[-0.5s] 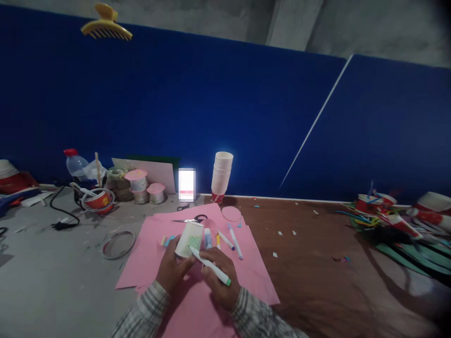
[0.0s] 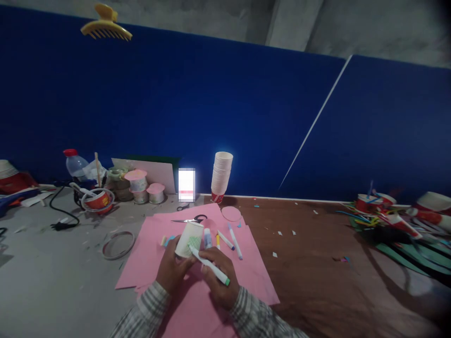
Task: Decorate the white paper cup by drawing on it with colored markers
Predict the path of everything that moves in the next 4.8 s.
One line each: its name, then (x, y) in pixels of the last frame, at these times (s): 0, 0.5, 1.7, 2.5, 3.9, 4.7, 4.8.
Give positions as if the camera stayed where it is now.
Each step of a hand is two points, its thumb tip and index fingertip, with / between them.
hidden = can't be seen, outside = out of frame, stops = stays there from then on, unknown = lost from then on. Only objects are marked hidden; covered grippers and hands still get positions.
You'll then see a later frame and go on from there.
left hand: (195, 256)/(187, 238) (188, 249)/(181, 235) (184, 250)/(181, 236) (182, 247)/(183, 241) (194, 259)/(187, 237) (190, 252)/(182, 234) (189, 252)/(181, 234)

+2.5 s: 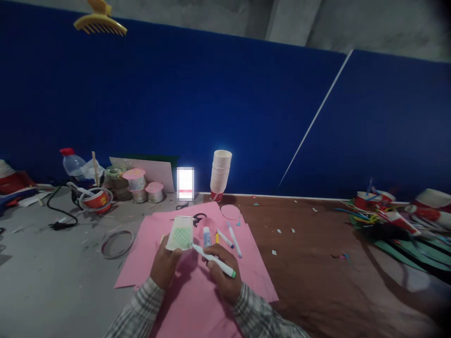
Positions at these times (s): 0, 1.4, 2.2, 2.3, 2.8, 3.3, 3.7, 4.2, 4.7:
white paper cup with green pattern: (180, 234) (188, 239) (184, 236) (183, 236) (188, 238) (185, 237) (183, 236) (189, 239) (187, 239)
left hand: (180, 246)/(182, 240) (193, 257)/(186, 235) (188, 251)/(180, 233) (187, 251)/(180, 232) (192, 256)/(184, 235) unknown

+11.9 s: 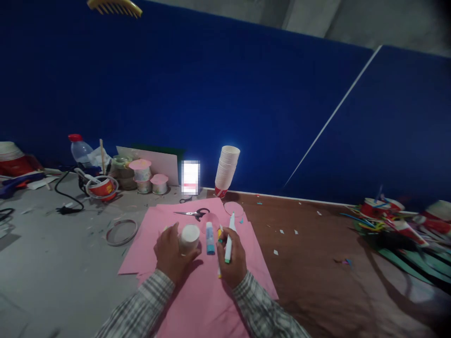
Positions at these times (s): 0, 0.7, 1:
white paper cup with green pattern: (189, 239) (178, 240) (178, 240)
white marker with green end: (230, 238) (223, 248) (231, 245)
left hand: (199, 252)/(182, 225) (203, 260)/(207, 251) (196, 250)/(199, 244)
right hand: (220, 243)/(223, 229) (212, 253)/(214, 238) (236, 240)/(223, 236)

